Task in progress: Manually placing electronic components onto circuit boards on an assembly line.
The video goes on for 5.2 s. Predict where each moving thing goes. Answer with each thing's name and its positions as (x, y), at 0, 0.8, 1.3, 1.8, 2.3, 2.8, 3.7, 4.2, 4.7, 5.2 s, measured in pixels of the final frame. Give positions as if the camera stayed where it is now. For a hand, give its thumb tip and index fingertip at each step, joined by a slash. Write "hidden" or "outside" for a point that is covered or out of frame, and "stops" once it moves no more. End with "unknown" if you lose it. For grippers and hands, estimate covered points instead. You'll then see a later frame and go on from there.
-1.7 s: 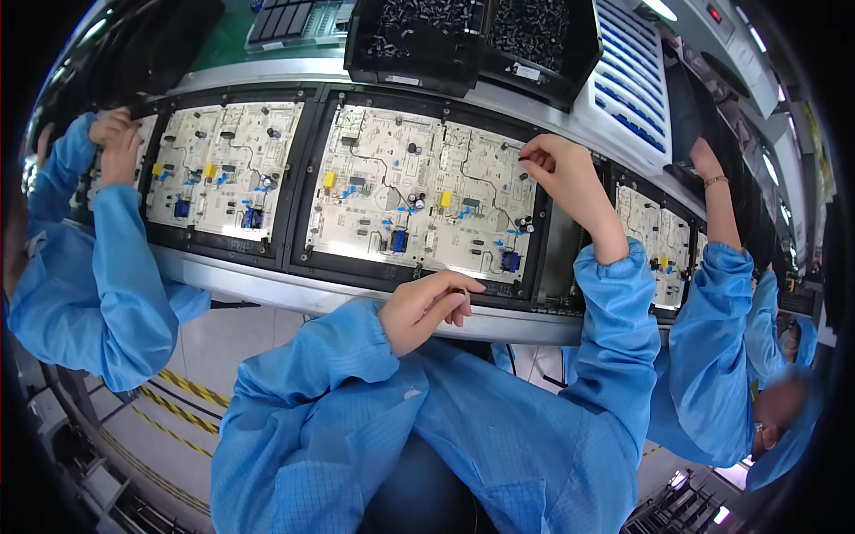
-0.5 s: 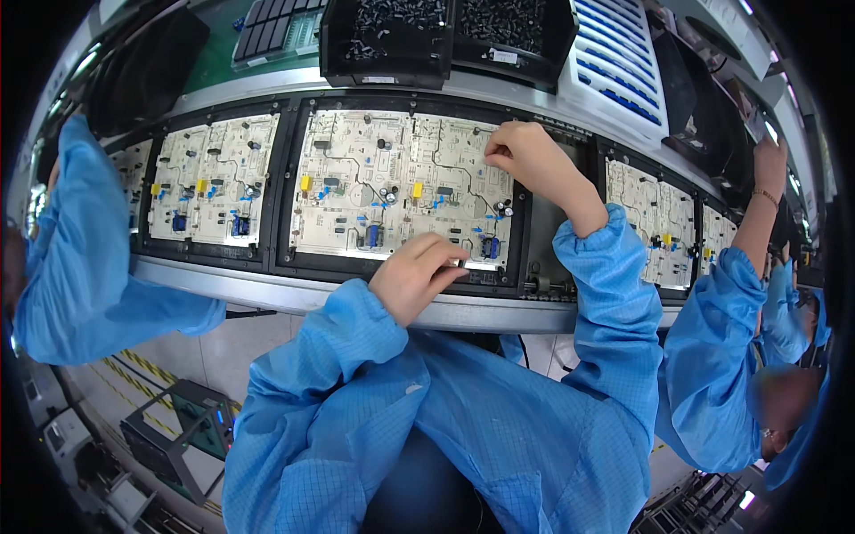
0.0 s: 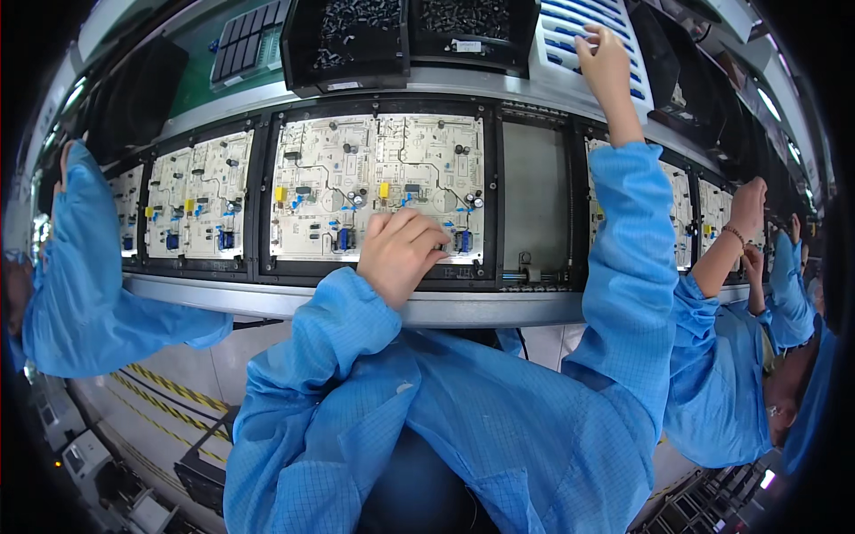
blue transformer: hidden (584, 54) (590, 58) (590, 58) (590, 56) (594, 56) (593, 52) (597, 57) (629, 53) (666, 246)
black rectangular relay: hidden hidden hidden (260, 58) (307, 130) (390, 150) stops
black rectangular relay: hidden hidden hidden hidden hidden hidden hidden hidden (275, 42) (585, 162)
left hand: (438, 256)/(446, 242) (400, 225)/(404, 206) (256, 64)/(253, 56) (259, 62)/(256, 57) (299, 130)/(300, 124) (382, 152)/(383, 143) (385, 135)/(378, 128) (273, 58)/(273, 45) (269, 42)/(264, 35) (569, 165)/(569, 155)
right hand: (574, 36)/(583, 28) (576, 54)/(583, 45) (578, 58)/(580, 45) (581, 59)/(583, 49) (585, 59)/(586, 49) (586, 60)/(588, 50) (590, 62)/(592, 51) (597, 66)/(600, 54) (625, 62)/(633, 51) (658, 246)/(665, 238)

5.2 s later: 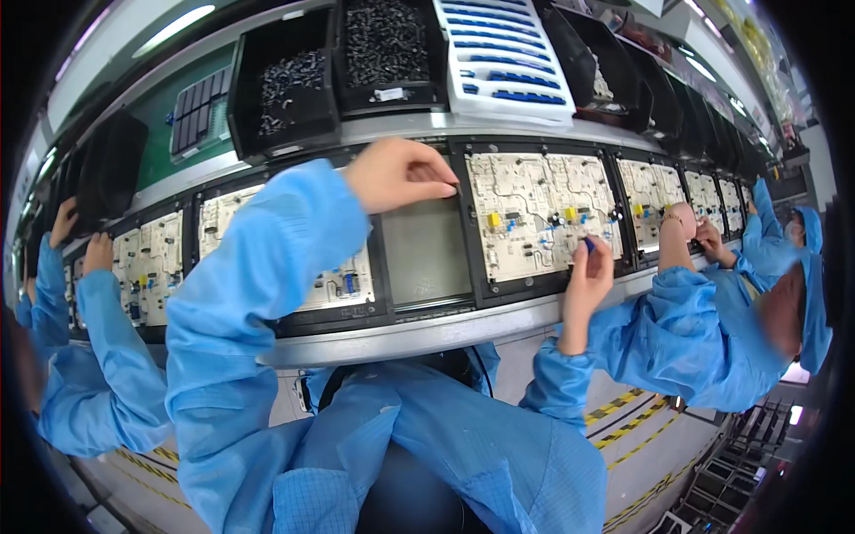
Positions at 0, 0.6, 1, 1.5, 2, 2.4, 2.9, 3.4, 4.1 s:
blue transformer: (588, 244) (580, 265) (575, 265) (562, 293) (582, 275) (564, 255) (554, 250) stops
black rectangular relay: (454, 186) (491, 178) (490, 179) stops
small black capacitor: hidden hidden hidden hidden hidden hidden (363, 140) (401, 191) (418, 200)
left hand: (442, 192)/(444, 182) (486, 181)/(483, 172) (484, 187)/(482, 175) (344, 55)/(336, 51) (318, 114)/(314, 104) (317, 94)/(324, 81) (352, 145)/(360, 132) (393, 184)/(405, 177) (417, 196)/(410, 227)
right hand: (579, 246)/(585, 237) (570, 265)/(578, 259) (566, 267)/(575, 257) (551, 297)/(563, 275) (568, 287)/(582, 264) (564, 268)/(567, 237) (559, 261)/(553, 234) stops

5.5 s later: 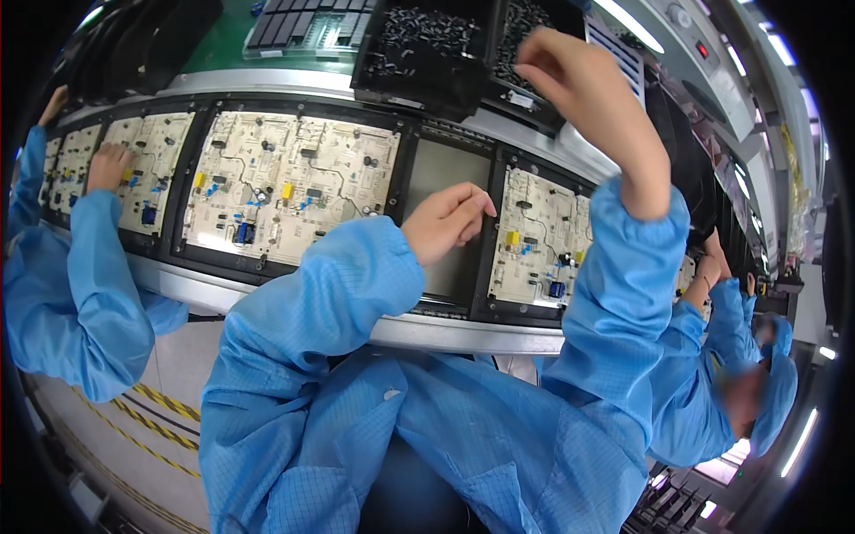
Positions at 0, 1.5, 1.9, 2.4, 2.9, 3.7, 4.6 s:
small black capacitor: (484, 200) (529, 291) (530, 289) (541, 285) stops
small black capacitor: (516, 67) (599, 192) (597, 191) (605, 247) (588, 298) stops
left hand: (484, 199)/(490, 216) (519, 295)/(530, 285) (521, 294)/(531, 283) (539, 281)/(538, 268) (530, 81)/(530, 70) (532, 80)/(527, 71) (557, 192)/(557, 184)
right hand: (523, 71)/(528, 61) (613, 206)/(611, 199) (610, 206)/(611, 199) (613, 254)/(621, 250) (591, 307)/(598, 299) (597, 309)/(603, 299) (601, 301)/(606, 292)

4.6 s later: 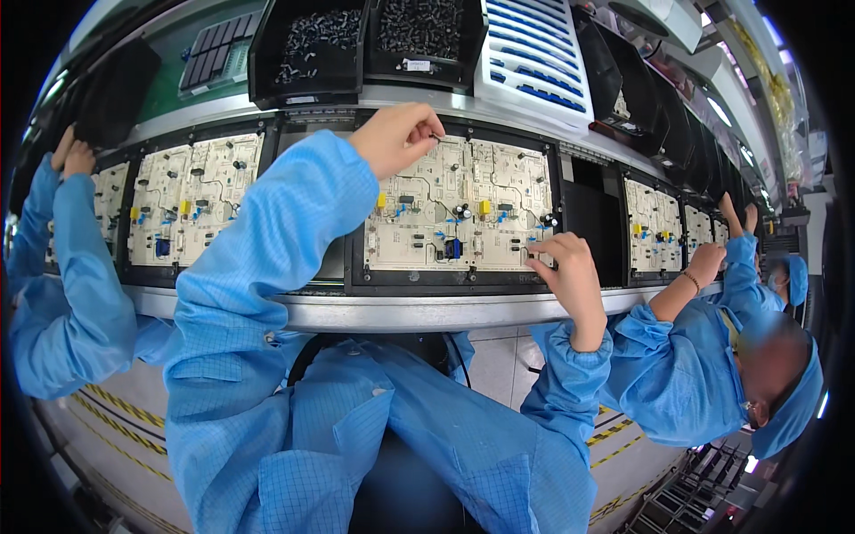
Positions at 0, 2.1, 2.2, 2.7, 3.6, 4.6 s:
blue transformer: (530, 73) (543, 80) (544, 80) (546, 81) (565, 239) (546, 257)
black cylindrical capacitor: (436, 136) (449, 164) stops
left hand: (434, 142)/(434, 132) (436, 163)/(442, 156) (436, 163)/(442, 156) (437, 163)/(439, 157) (324, 8)/(326, 2) (370, 74)/(367, 61)
right hand: (537, 257)/(541, 245) (535, 81)/(533, 72) (537, 82)/(535, 72) (535, 80)/(534, 71) (546, 253)/(568, 217) (525, 276)/(542, 234)

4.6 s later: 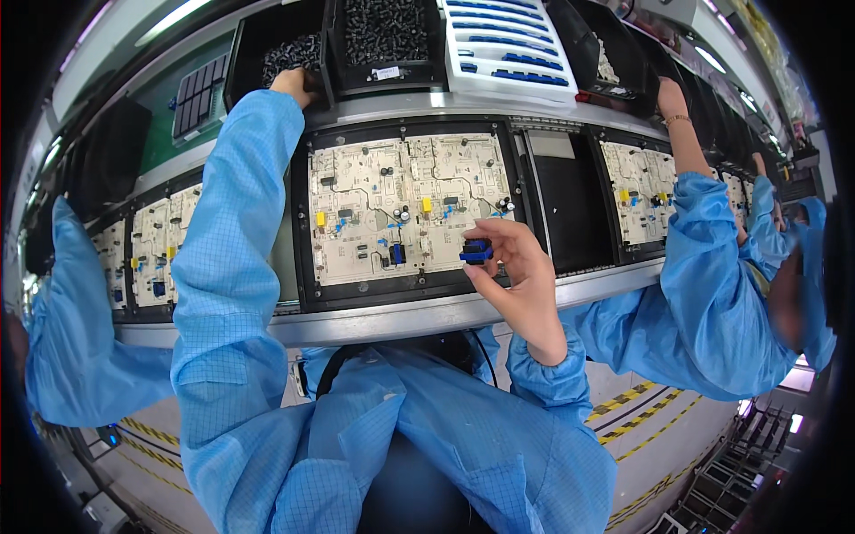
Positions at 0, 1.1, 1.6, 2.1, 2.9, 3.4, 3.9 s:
blue transformer: (477, 250) (513, 244) (513, 242) (507, 239) (502, 241) (492, 239) (492, 239)
small black capacitor: hidden hidden (307, 79) (329, 92) hidden hidden hidden
left hand: (314, 96)/(310, 83) (305, 98)/(308, 88) (312, 86)/(304, 81) (335, 99)/(325, 90) (214, 97)/(212, 87) (227, 103)/(224, 98) (256, 88)/(251, 75)
right hand: (472, 272)/(479, 224) (513, 257)/(516, 230) (515, 255)/(518, 229) (511, 254)/(515, 227) (512, 256)/(510, 228) (439, 56)/(439, 45) (422, 38)/(423, 36)

